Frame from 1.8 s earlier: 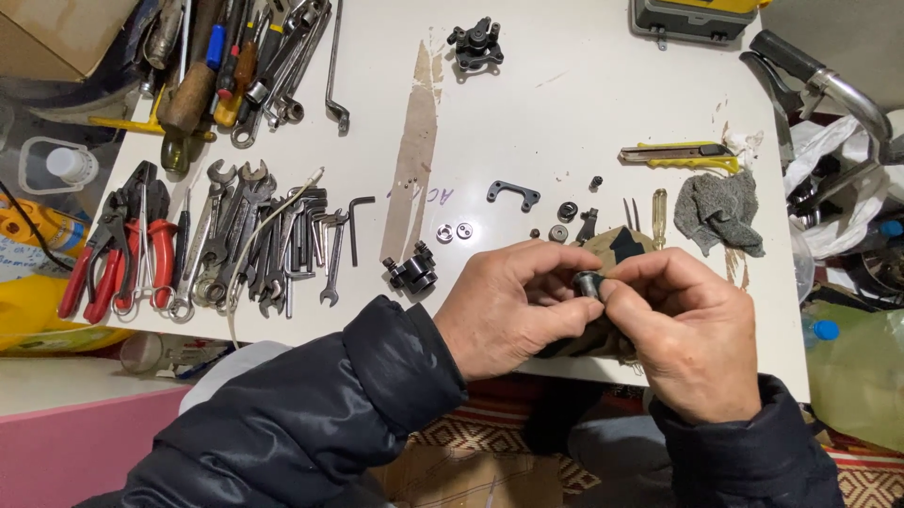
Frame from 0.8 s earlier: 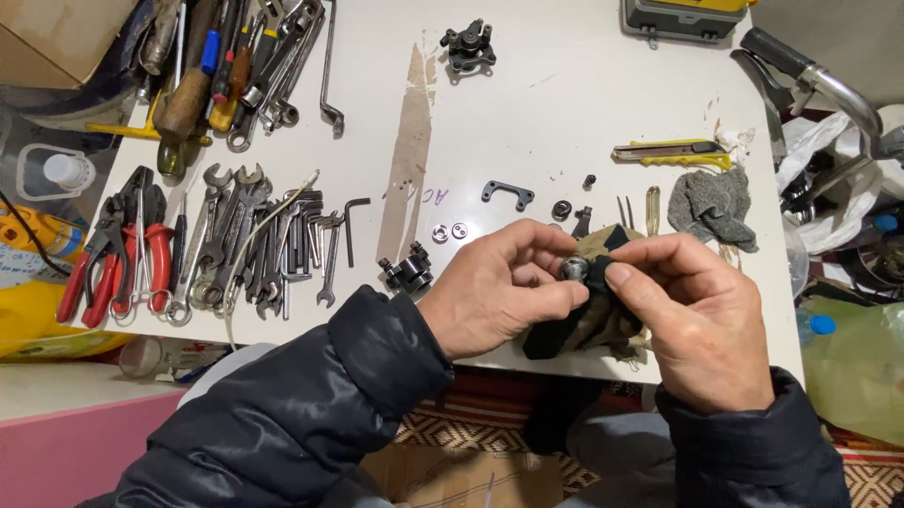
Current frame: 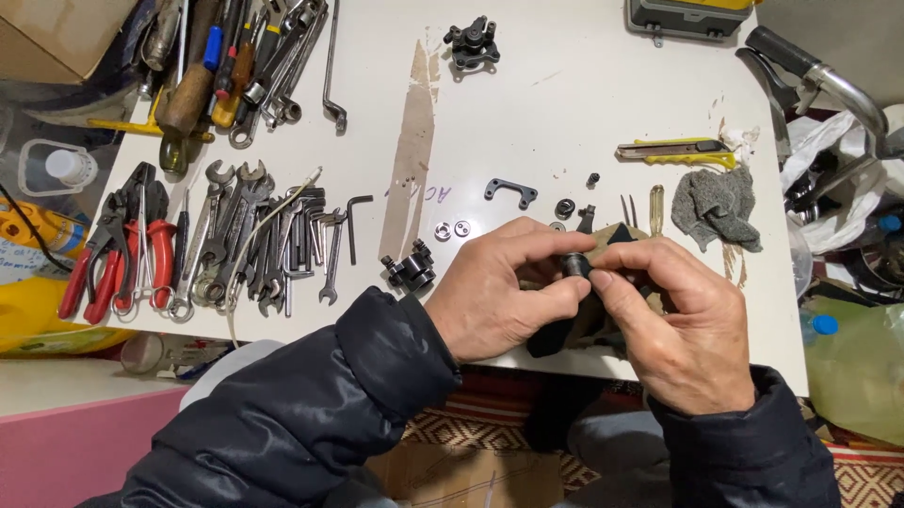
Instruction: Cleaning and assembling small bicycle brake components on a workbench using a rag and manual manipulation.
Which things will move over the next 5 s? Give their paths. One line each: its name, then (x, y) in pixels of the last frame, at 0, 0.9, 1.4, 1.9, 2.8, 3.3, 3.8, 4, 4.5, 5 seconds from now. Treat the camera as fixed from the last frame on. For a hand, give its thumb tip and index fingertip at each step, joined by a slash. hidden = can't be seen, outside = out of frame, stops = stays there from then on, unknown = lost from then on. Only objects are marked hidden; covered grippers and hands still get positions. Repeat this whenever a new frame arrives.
silver flanged metal shaft: (573, 265) (578, 279) (579, 278) (579, 278) hidden hidden (584, 255) (578, 245) hidden hidden
black and tan striped rag: (593, 306) (598, 306) (601, 306) (602, 307) (611, 255) (616, 251) (602, 300) (595, 295) (583, 300) (587, 308)
left hand: (578, 290)/(591, 254) (576, 303)/(580, 264) (576, 300)/(586, 245) (577, 303)/(581, 240) (557, 300)/(585, 244) (558, 294)/(590, 243) (586, 284)/(585, 231) (576, 271)/(587, 223) (570, 257)/(582, 247) (580, 258)/(575, 261)
right hand: (602, 286)/(596, 267) (611, 287)/(605, 268) (602, 293)/(592, 275) (600, 279)/(599, 268) (583, 285)/(585, 281) (577, 289)/(584, 286) (638, 267)/(637, 240) (653, 267)/(645, 228) (589, 289)/(590, 240) (619, 284)/(615, 236)

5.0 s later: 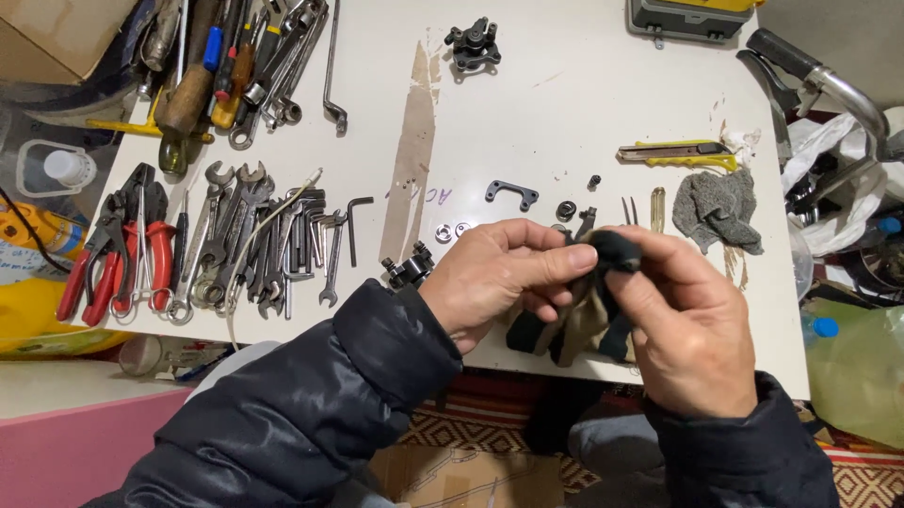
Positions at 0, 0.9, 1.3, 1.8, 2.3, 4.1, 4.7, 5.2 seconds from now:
black and tan striped rag: (586, 308) (586, 319) (581, 316) (579, 346) (586, 352) (691, 326) (709, 334) (723, 340)
left hand: (579, 258)/(574, 260) (582, 288)/(582, 282) (571, 282)/(573, 291) (563, 293)/(560, 293) (564, 306)/(561, 293) (388, 244)/(385, 232) (419, 242)/(412, 225) (515, 264)/(515, 254)
right hand: (618, 284)/(614, 235) (611, 296)/(605, 272) (606, 298)/(605, 276) (609, 298)/(597, 282) (613, 295)/(591, 280) (816, 343)/(798, 324) unknown

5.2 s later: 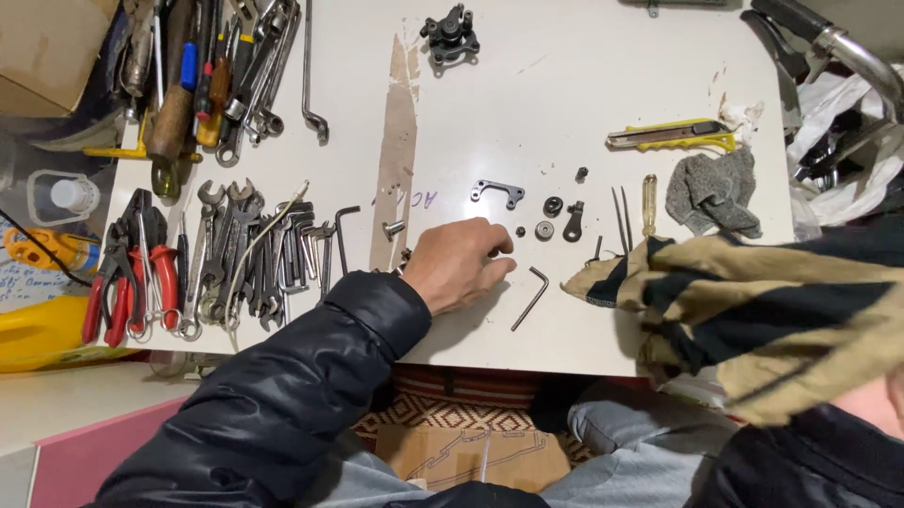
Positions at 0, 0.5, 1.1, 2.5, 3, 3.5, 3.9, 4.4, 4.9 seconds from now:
black and tan striped rag: (742, 313) (748, 290) (733, 288) (667, 299) (628, 321) (620, 324) (619, 323) (618, 329) (608, 329)
black brake lever arm: (573, 222) (573, 222) (581, 215) (644, 235) (633, 283) hidden hidden hidden (599, 272)
left hand: (504, 260)/(505, 247) (567, 230)/(571, 207) (590, 224)/(572, 208) (615, 214)/(626, 197) (615, 272)/(613, 257) (606, 269)/(608, 257) (607, 275)/(610, 267) (604, 268)/(607, 262) (587, 244)/(591, 233)
right hand: (872, 276)/(901, 258) outside/(897, 214) (886, 242)/(865, 222) (724, 262)/(706, 234) (645, 277)/(662, 257) (631, 283)/(645, 265) (634, 281)/(644, 259) (643, 268)/(656, 250) (647, 269)/(651, 244)

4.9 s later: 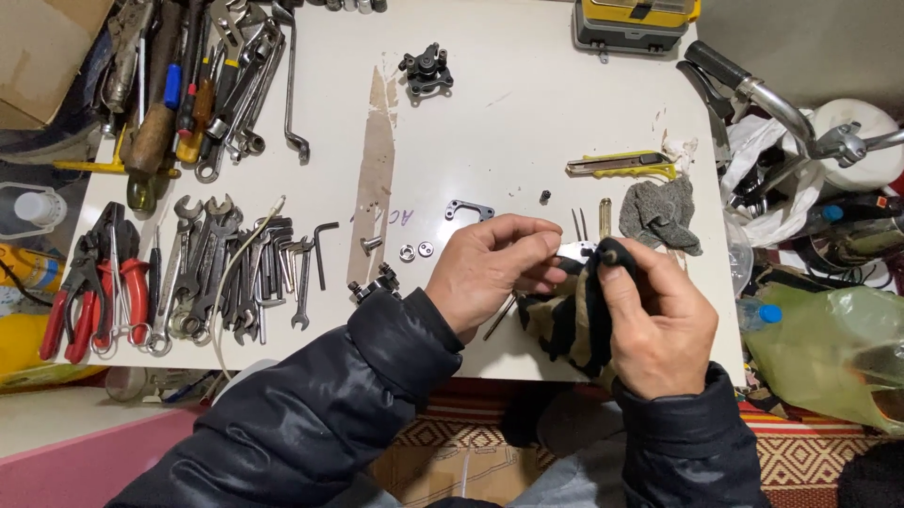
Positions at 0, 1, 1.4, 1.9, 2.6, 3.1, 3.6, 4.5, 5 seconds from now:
black and tan striped rag: (576, 317) (579, 321) (577, 322) (570, 325) (573, 323) (567, 326) (572, 326) (578, 330) (588, 335)
black brake lever arm: (568, 262) (567, 258) (561, 261) (565, 263) (561, 266) (561, 269) (568, 271) (583, 277) (599, 289)
left hand: (555, 242)/(558, 235) (575, 304)/(575, 240) (561, 290)/(572, 242) (555, 285)/(573, 246) (556, 283)/(571, 254) (552, 278)/(572, 248) (557, 288)/(574, 250) (571, 295)/(588, 269) (587, 301)/(598, 274)
right hand: (606, 263)/(608, 242) (588, 269)/(591, 258) (595, 274)/(599, 262) (575, 287)/(584, 262) (593, 284)/(604, 273) (575, 285)/(579, 268) (586, 283)/(585, 272) (611, 264)/(612, 253) (627, 253)/(627, 244)

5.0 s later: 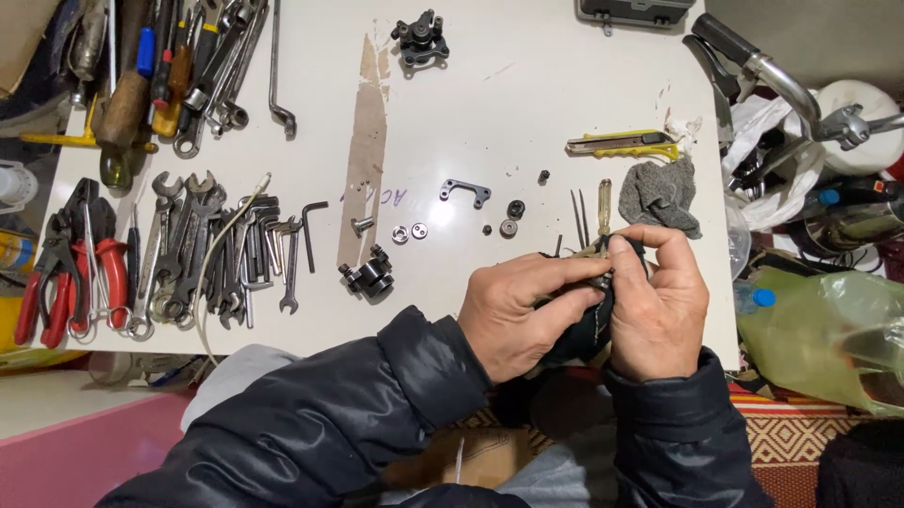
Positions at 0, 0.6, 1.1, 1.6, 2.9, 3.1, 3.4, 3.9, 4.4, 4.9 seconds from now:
black and tan striped rag: (586, 325) (589, 295) (583, 286) (603, 282) (612, 281) (602, 296) (602, 293) (600, 300) (600, 300) (591, 305)
black brake lever arm: (603, 279) (580, 251) (564, 232) (582, 252) (594, 261) (594, 266) hidden hidden hidden hidden
left hand: (590, 292)/(603, 263) (560, 246)/(562, 234) (535, 231)/(549, 215) (553, 245)/(576, 248) (569, 263)/(586, 262) (569, 265)/(590, 265) (582, 272)/(593, 267) (565, 256)/(585, 263) (569, 257)/(596, 269) (571, 266)/(591, 267)
right hand: (629, 240)/(630, 231) (647, 237)/(654, 229) (607, 275)/(610, 224) (647, 253)/(664, 217) (650, 235)/(642, 231) (633, 244)/(633, 232) (635, 248)/(637, 237) (605, 269)/(618, 245) (617, 273)/(615, 242) (609, 277)/(606, 242)

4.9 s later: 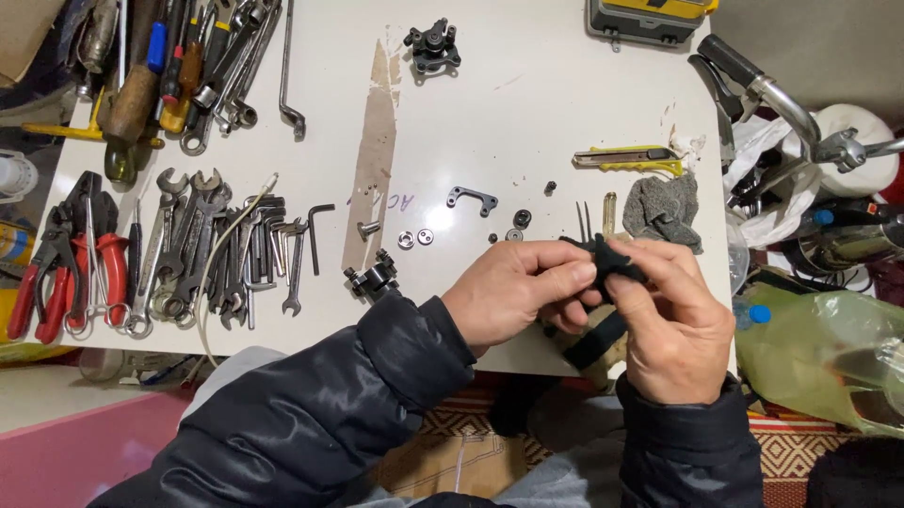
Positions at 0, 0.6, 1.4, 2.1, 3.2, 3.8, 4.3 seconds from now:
left hand: (582, 275)/(601, 276) (577, 267)/(597, 259) (577, 266)/(589, 252) (587, 277)/(593, 256) (576, 264)/(587, 252) (572, 258)/(587, 248) (561, 248)/(582, 246)
right hand: (617, 286)/(616, 251) (622, 262)/(638, 240) (613, 270)/(636, 256) (603, 272)/(615, 261) (610, 256)/(619, 247) (621, 254)/(622, 250) (636, 250)/(642, 243)

